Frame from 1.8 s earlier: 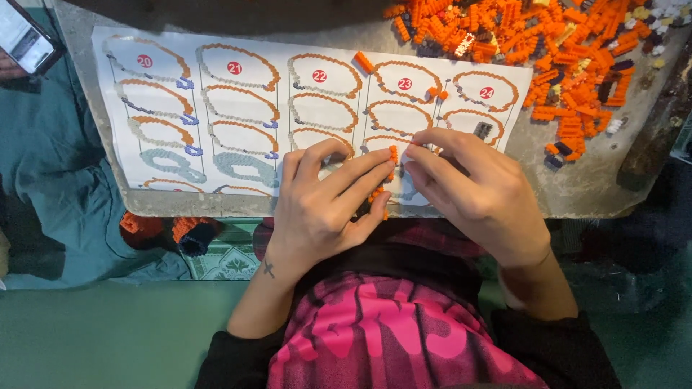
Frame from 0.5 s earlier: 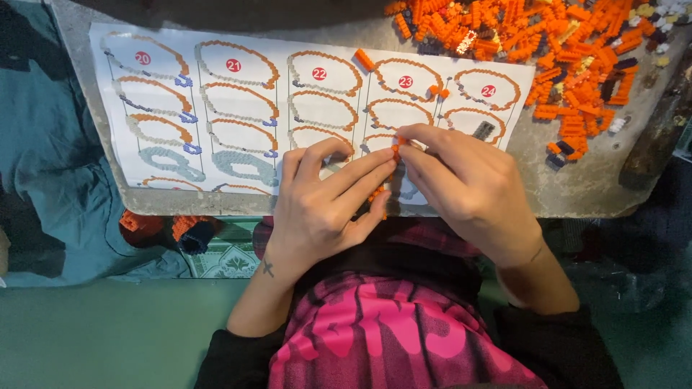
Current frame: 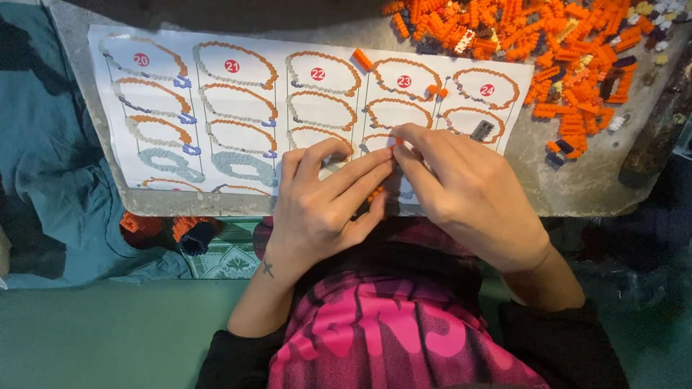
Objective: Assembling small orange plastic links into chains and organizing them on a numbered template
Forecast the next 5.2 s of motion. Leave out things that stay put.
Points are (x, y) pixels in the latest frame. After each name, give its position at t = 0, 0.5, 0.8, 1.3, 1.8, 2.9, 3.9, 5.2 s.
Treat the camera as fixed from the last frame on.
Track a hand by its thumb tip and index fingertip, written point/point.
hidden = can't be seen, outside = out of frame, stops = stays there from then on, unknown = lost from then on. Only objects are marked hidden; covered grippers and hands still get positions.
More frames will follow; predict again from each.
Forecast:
orange and gray brick chain: (382, 184) (381, 172) (383, 172) (393, 164) (400, 156) (398, 163) (404, 172) (445, 174)
left hand: (382, 183)/(390, 160) (356, 184)/(365, 178) (351, 176)/(360, 174) (370, 183)/(374, 177) (382, 185)/(384, 167) (383, 179)/(388, 156) (381, 180)/(391, 153) (387, 176)/(398, 156)
right hand: (407, 153)/(408, 147) (418, 158)/(411, 144) (371, 216)/(395, 198) (414, 198)/(416, 194) (423, 183)/(427, 181) (425, 194)/(428, 187) (427, 209)/(433, 200) (477, 202)/(479, 199)

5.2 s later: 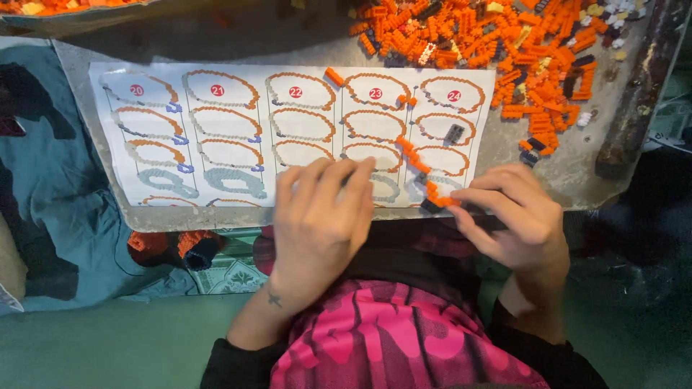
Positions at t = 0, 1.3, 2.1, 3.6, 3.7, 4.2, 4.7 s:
orange and gray brick chain: (423, 176) (433, 168) hidden (390, 160) (390, 160) hidden hidden
dark gray flat brick: (454, 134) (368, 165) (372, 163) (377, 159) stops
left hand: (366, 181)/(373, 161) (368, 182)/(370, 180) (370, 174)/(371, 170) (375, 169)/(373, 167) stops
right hand: (454, 200)/(455, 197) (459, 190)/(466, 179) (396, 160)/(398, 146) (395, 160)/(388, 162) stops

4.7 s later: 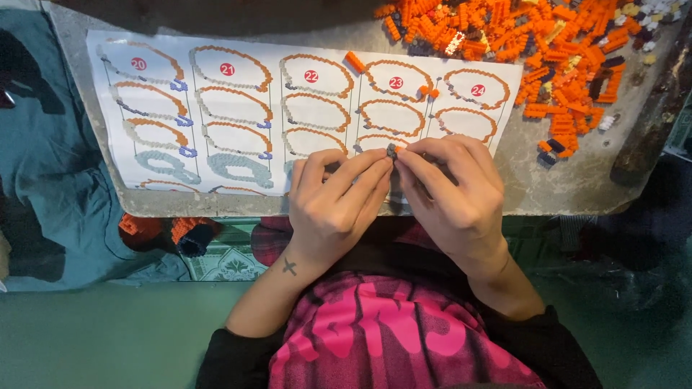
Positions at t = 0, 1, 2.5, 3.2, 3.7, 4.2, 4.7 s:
left hand: (389, 161)/(387, 159) (390, 162)/(388, 159) (382, 163)/(387, 158) (370, 162)/(384, 160) (430, 380)/(460, 382) outside/(480, 383) (413, 206)/(428, 181)
right hand: (407, 154)/(404, 154) (408, 151)/(403, 154) (403, 156)/(400, 153) (413, 163)/(395, 153) (405, 168)/(400, 154) (401, 172)/(396, 153) (404, 190)/(393, 144)

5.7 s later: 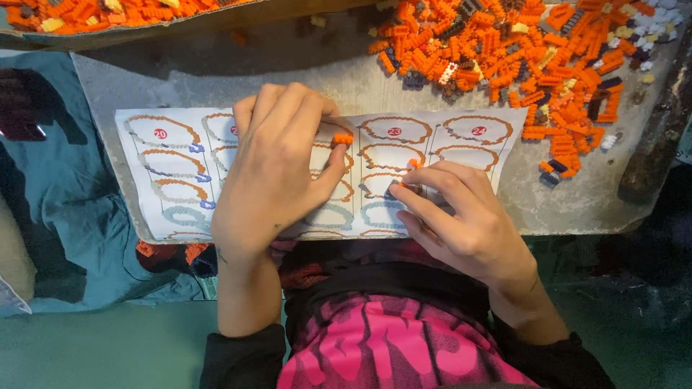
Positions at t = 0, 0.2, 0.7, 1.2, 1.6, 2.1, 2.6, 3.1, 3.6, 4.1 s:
orange and gray brick chain: hidden hidden hidden (420, 218) (420, 218) (420, 218) (416, 215) (374, 215) (372, 215) (371, 224)
dark gray flat brick: (393, 190) (392, 191) (393, 189) (392, 193) (392, 193) (392, 193) (373, 188) (354, 183) (352, 183) (355, 204)
long orange brick: (342, 138) (342, 138) (342, 138) (343, 139) (336, 128) (337, 111) stops
left hand: (341, 144)/(332, 126) (341, 143)/(334, 128) (340, 138)/(340, 112) (336, 137)/(330, 138) (330, 133)/(329, 129) (329, 130)/(333, 109) (409, 211)/(407, 195) (351, 207)/(361, 192) (356, 192)/(349, 172) (357, 213)/(354, 199)
right hand: (401, 206)/(396, 188) (400, 207)/(395, 188) (398, 212)/(397, 189) (435, 187)/(437, 182) (418, 164)/(409, 158) (459, 149)/(462, 149) (501, 133)/(504, 122) (513, 91)/(475, 85) (462, 82)/(465, 85) (440, 159)/(445, 159)

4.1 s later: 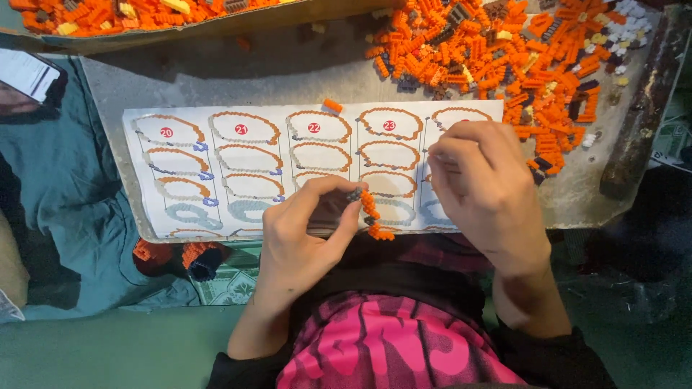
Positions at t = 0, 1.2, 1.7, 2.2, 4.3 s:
orange and gray brick chain: (370, 214) (391, 217) (392, 218) (391, 212) (377, 194)
dark gray flat brick: (355, 194) (390, 203) (390, 204) (389, 200) (374, 163)
dark metal rod: (639, 110) (639, 110) (639, 110) (639, 110) (669, 110)
left hand: (357, 204)/(353, 190) (393, 211)/(392, 197) (394, 212)/(395, 196) (390, 206)/(391, 192) (384, 228)/(379, 194)
right hand: (435, 152)/(439, 150) (409, 198)/(410, 191) (405, 199)/(409, 192) (400, 198)/(408, 192) (670, 178)/(689, 124)

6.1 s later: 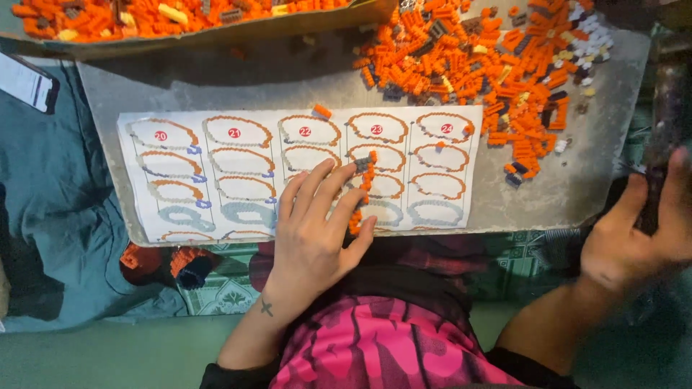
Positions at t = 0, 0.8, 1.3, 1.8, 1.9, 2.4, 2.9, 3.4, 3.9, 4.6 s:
orange and gray brick chain: (364, 191) (362, 211) (373, 247) (384, 240) (385, 235) (379, 245) (377, 247) (376, 247) (376, 245) (381, 224)
dark gray flat brick: (362, 164) (356, 190) (361, 223) (372, 223) (374, 218) (379, 216) (380, 217) (379, 216) hidden hidden
tiny orange brick: (440, 146) (440, 146) (442, 142) (421, 167) (416, 172) (393, 200) (392, 208) (391, 207) (389, 206) (385, 212)
left hand: (370, 211)/(360, 193) (358, 196)/(353, 179) (361, 229)/(365, 209) (378, 233)/(388, 220) (382, 227)/(392, 213) (382, 226)/(390, 208) (381, 225)/(388, 206) (384, 224)/(390, 205) (386, 226)/(389, 206) (382, 225)/(385, 209)

